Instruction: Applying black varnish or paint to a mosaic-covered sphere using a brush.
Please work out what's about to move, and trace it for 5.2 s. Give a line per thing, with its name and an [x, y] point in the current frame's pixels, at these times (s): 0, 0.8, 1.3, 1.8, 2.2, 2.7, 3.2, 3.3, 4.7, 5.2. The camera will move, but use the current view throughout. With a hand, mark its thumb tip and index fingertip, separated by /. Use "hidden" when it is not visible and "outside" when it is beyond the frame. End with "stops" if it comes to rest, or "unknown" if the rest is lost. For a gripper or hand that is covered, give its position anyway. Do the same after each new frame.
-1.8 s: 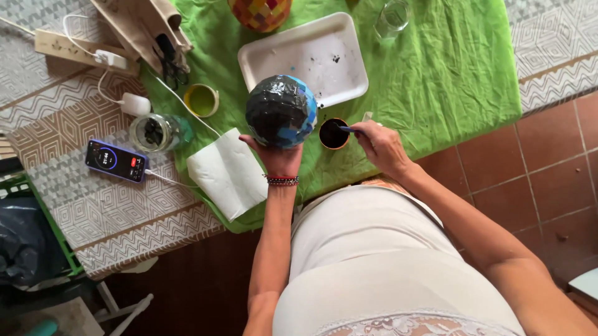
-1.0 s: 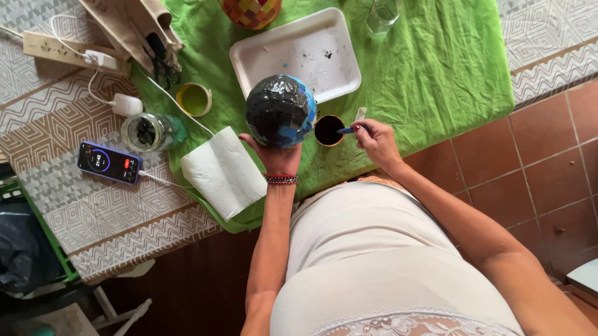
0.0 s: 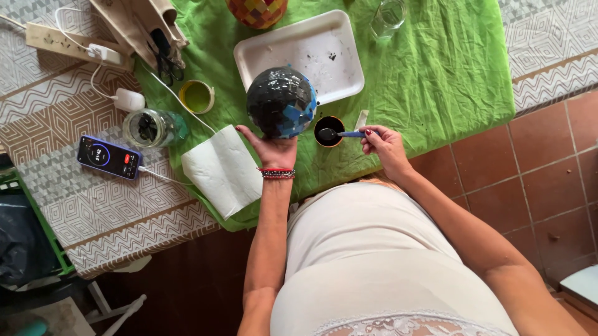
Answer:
blue and black mosaic sphere: [281, 103] [300, 93] [295, 91] [299, 89] [303, 90] [301, 86] [304, 89] [303, 87] [297, 89] [296, 95]
blue-handled spoon-like applicator: [346, 134] [342, 79] [332, 80] [336, 95] [339, 96] [336, 93] [339, 90] [337, 90] [337, 98] [334, 69]
left hand: [236, 123]/[267, 111] [243, 107]/[280, 98] [242, 108]/[278, 100] [251, 113]/[288, 105] [255, 113]/[291, 107] [254, 112]/[290, 107] [258, 116]/[292, 111] [258, 116]/[292, 111] [252, 116]/[285, 108] [250, 119]/[283, 114]
right hand: [367, 130]/[362, 128] [380, 73]/[370, 68] [362, 84]/[353, 76] [367, 106]/[360, 98] [364, 109]/[357, 101] [365, 109]/[357, 100] [364, 106]/[357, 96] [362, 109]/[355, 98] [368, 108]/[360, 99] [365, 78]/[358, 71]

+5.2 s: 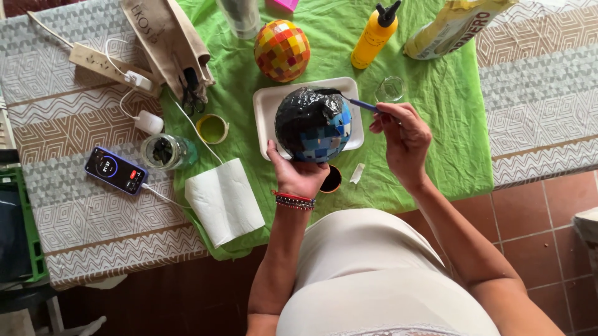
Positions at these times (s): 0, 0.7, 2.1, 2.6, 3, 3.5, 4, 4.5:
blue-handled spoon-like applicator: [357, 103] [358, 114] [358, 117] [360, 114] [354, 117] [352, 129] [350, 119] [348, 133]
left hand: [270, 139]/[298, 140] [269, 138]/[297, 138] [270, 141]/[295, 140] [271, 140]/[296, 140] [271, 140]/[297, 139] [270, 136]/[297, 134] [273, 129]/[301, 127] [271, 126]/[300, 123]
right hand: [381, 113]/[377, 106] [381, 128]/[375, 119] [386, 131]/[381, 123] [391, 124]/[386, 117] [380, 128]/[373, 120] [380, 140]/[372, 134] [376, 130]/[366, 123] [375, 142]/[364, 138]

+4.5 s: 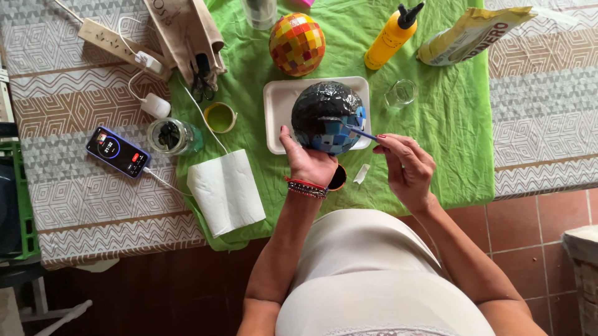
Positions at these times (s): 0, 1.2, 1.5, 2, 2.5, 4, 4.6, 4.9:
blue and black mosaic sphere: [329, 118] [324, 120] [322, 119] [323, 119] [319, 116] stops
blue-handled spoon-like applicator: [360, 132] [359, 133] [369, 123] [368, 113] [364, 127] [360, 132] [372, 114] [369, 113]
left hand: [280, 120]/[309, 119] [280, 124]/[304, 124] [279, 124]/[305, 126] [279, 124]/[307, 126] [277, 124]/[304, 127] [273, 127]/[298, 127] [275, 129]/[301, 131] [275, 130]/[301, 132]
right hand: [386, 143]/[376, 138] [386, 142]/[380, 136] [399, 138]/[396, 130] [392, 127]/[388, 119] [387, 141]/[383, 134] [386, 144]/[382, 137] [397, 129]/[394, 120] [391, 129]/[388, 121]

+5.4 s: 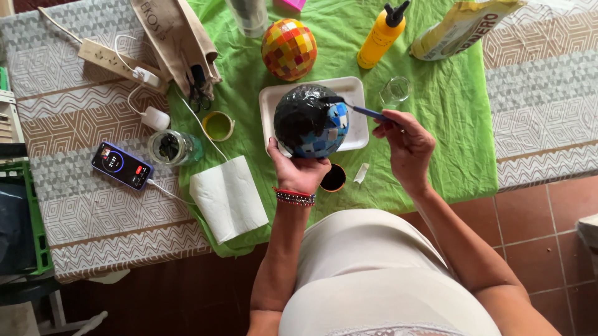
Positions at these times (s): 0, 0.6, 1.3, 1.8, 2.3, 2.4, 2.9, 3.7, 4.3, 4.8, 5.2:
blue-handled spoon-like applicator: [359, 109] [354, 108] [343, 94] [351, 100] [355, 110] [356, 110] [357, 112] [358, 123] stops
left hand: [272, 137]/[299, 137] [275, 134]/[300, 135] [276, 125]/[303, 130] [273, 126]/[298, 132] [270, 128]/[296, 130] [270, 129]/[297, 130] [271, 131]/[296, 132] [266, 133]/[292, 134] [259, 137]/[294, 134] stops
right hand: [383, 123]/[383, 114] [379, 118]/[373, 113] [366, 92]/[361, 92] [374, 100]/[371, 100] [379, 112]/[378, 110] [381, 113]/[379, 110] [382, 114]/[380, 112] [383, 129]/[379, 126] stops

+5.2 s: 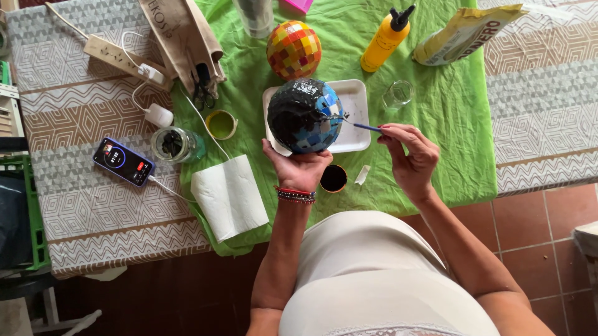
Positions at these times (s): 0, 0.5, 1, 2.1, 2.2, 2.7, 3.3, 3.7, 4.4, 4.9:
blue and black mosaic sphere: [305, 116] [306, 118] [304, 116] [302, 117] [303, 120] [302, 119] [294, 123] [297, 128] [293, 130] [292, 131]
blue-handled spoon-like applicator: [359, 125] [358, 128] [358, 129] [355, 128] [359, 128] [361, 122] [364, 165] [352, 164] [356, 169] [354, 156]
small orange cup of black paint: [334, 178] [334, 178] [334, 178] [334, 178] [334, 178] [334, 178] [334, 178] [334, 178] [340, 164] [336, 160]
left hand: [264, 137]/[295, 136] [265, 138]/[296, 136] [266, 140]/[294, 136] [265, 141]/[292, 139] [265, 142]/[293, 139] [266, 141]/[292, 139] [260, 141]/[284, 146] [264, 143]/[287, 149] [260, 141]/[284, 147] [260, 145]/[283, 151]
right hand: [383, 133]/[381, 131] [383, 134]/[380, 132] [386, 138]/[378, 139] [382, 136]/[374, 136] [386, 133]/[379, 133] [387, 129]/[387, 124] [381, 169]/[378, 162] [364, 172]/[355, 168] [346, 178]/[349, 163] [346, 169]/[342, 156]

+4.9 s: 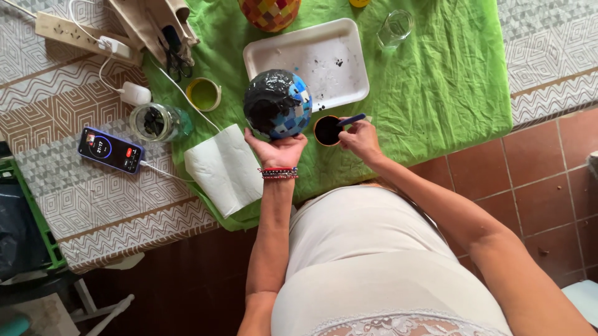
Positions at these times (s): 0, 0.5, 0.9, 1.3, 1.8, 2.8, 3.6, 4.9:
blue and black mosaic sphere: [278, 104] [276, 105] [280, 98] [274, 105] [277, 105] [288, 83] [293, 80] [293, 79]
blue-handled spoon-like applicator: [349, 120] [359, 105] [355, 69] [345, 77] [338, 86] [326, 81] [346, 79] [354, 74]
small orange cup of black paint: [328, 131] [337, 122] [334, 83] [325, 92] stops
left hand: [244, 125]/[271, 127] [240, 123]/[268, 128] [245, 122]/[273, 122] [243, 131]/[271, 128] [244, 131]/[271, 126] [252, 111]/[281, 104] [259, 112]/[287, 108] [257, 116]/[288, 109]
right hand: [342, 136]/[337, 122] [348, 120]/[347, 113] [346, 85]/[343, 76] [342, 83]/[345, 75] [363, 76]/[353, 80] [366, 81]/[353, 75] [376, 82]/[370, 76] [390, 75]/[380, 72]

